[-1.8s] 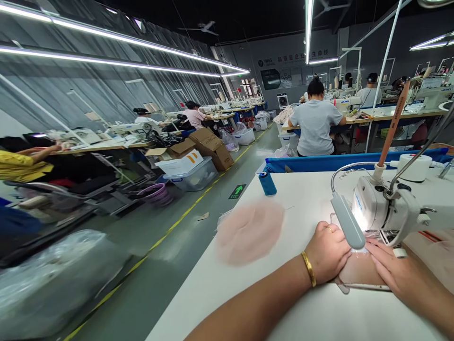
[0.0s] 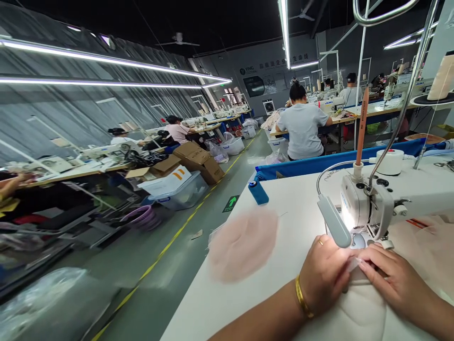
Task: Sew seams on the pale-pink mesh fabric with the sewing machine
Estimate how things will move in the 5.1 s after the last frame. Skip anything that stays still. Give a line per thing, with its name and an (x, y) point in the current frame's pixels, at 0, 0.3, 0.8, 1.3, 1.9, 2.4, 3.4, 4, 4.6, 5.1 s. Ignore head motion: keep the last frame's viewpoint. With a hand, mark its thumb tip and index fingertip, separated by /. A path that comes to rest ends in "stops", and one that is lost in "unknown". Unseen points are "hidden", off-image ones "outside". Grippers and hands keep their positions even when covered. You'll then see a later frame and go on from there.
left hand: (346, 265)/(354, 259) (345, 263)/(354, 248) (345, 261)/(353, 253) (348, 262)/(354, 258) (347, 263)/(354, 256) (348, 265)/(358, 249) (345, 262)/(356, 253) (348, 264)/(353, 265) (348, 270)/(352, 266) (346, 266)/(353, 269)
right hand: (363, 263)/(359, 272) (363, 263)/(362, 276) (363, 261)/(364, 278) (364, 265)/(355, 261) (364, 263)/(358, 264) (365, 265)/(361, 270) (364, 262)/(361, 265) (367, 269)/(361, 275) (370, 273)/(361, 280) (373, 273)/(365, 279)

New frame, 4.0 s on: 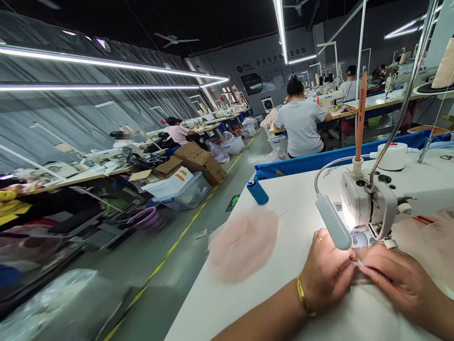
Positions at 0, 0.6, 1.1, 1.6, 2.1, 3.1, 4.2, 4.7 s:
pale-pink mesh fabric piece: (360, 286) (360, 287) (363, 295) (389, 315) (375, 290) (369, 271) (367, 250) (370, 258)
left hand: (350, 264)/(355, 266) (350, 270)/(354, 266) (348, 267)/(355, 270) (402, 316)/(383, 314) (368, 276)/(361, 277) (368, 271)/(358, 259) (362, 255)/(358, 255) (362, 258)/(360, 259)
right hand: (370, 269)/(363, 275) (373, 273)/(364, 280) (377, 273)/(368, 280) (394, 292)/(406, 308) (365, 251)/(367, 258) (376, 252)/(359, 242) (376, 250)/(369, 256) (383, 269)/(366, 249)

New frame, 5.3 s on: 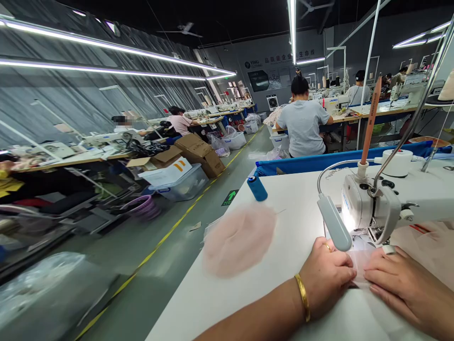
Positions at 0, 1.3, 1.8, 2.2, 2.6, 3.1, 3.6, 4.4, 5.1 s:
pale-pink mesh fabric piece: (360, 268) (357, 258) (353, 253) (352, 260) (356, 264) (354, 261) (353, 260) (346, 249) (276, 339)
left hand: (355, 276)/(354, 278) (346, 256)/(344, 260) (351, 258)/(346, 243) (361, 295)/(342, 276) (351, 279)/(342, 280) (352, 275)/(350, 272) (349, 274)/(352, 275) (341, 249)/(339, 252) (275, 322)/(271, 303)
right hand: (369, 290)/(363, 289) (370, 263)/(359, 260) (370, 260)/(358, 249) (374, 275)/(356, 261) (375, 274)/(358, 272) (374, 271)/(356, 269) (375, 267)/(357, 264) (371, 260)/(356, 249) outside/(301, 339)

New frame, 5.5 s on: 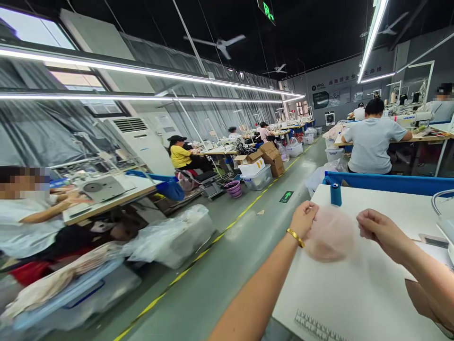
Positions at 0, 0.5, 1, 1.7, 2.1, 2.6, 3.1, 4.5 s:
right hand: (354, 217)/(356, 224) (350, 227)/(352, 218) outside outside outside outside stops

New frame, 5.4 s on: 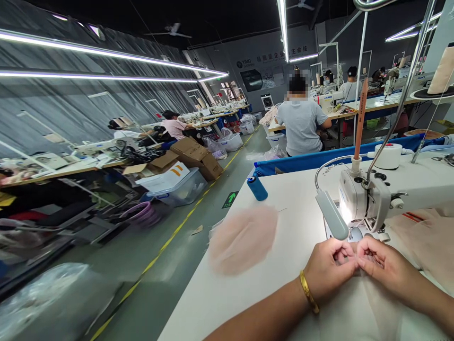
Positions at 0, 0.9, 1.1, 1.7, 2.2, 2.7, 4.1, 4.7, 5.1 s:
pale-pink mesh fabric piece: (362, 289) (364, 285) (364, 284) (363, 276) (363, 273) (360, 276) (361, 257) (354, 248) (358, 256)
left hand: (359, 266)/(354, 262) (351, 254)/(354, 259) (351, 255)/(354, 263) (353, 261)/(353, 252) (355, 259)/(355, 249) (350, 293)/(352, 273) (356, 267)/(352, 271) (348, 250)/(355, 253) (348, 262)/(356, 263)
right hand: (356, 257)/(364, 267) (357, 247)/(359, 252) (357, 247)/(358, 252) (366, 244)/(357, 244) (370, 242)/(361, 243) (371, 290)/(357, 268) (372, 266)/(375, 274) (367, 250)/(355, 250) (368, 263)/(367, 271)

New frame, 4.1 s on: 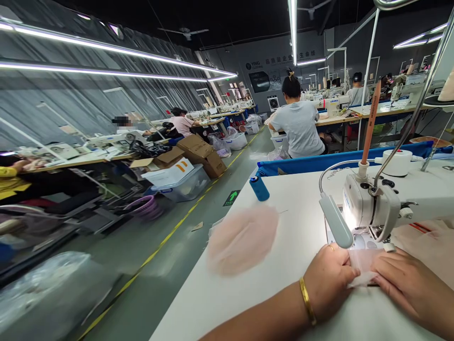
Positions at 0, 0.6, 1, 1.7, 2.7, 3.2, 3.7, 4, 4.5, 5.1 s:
pale-pink mesh fabric piece: (363, 266) (356, 256) (360, 265) (358, 261) (357, 252) (353, 247) (358, 266) (361, 270) (359, 265) (360, 264)
left hand: (358, 277)/(354, 280) (350, 257)/(357, 261) (349, 270)/(358, 272) (347, 267)/(350, 270) (349, 255)/(347, 261) (361, 273)/(344, 245) (350, 271)/(343, 273) (354, 276)/(353, 274) (350, 267)/(349, 265) (354, 273)/(352, 269)
right hand: (375, 277)/(378, 286) (370, 259)/(357, 258) (371, 273)/(370, 281) (376, 268)/(359, 265) (374, 256)/(358, 249) (375, 255)/(359, 242) (384, 255)/(368, 257) (376, 274)/(357, 273) (379, 264)/(359, 262) (380, 265)/(361, 265)

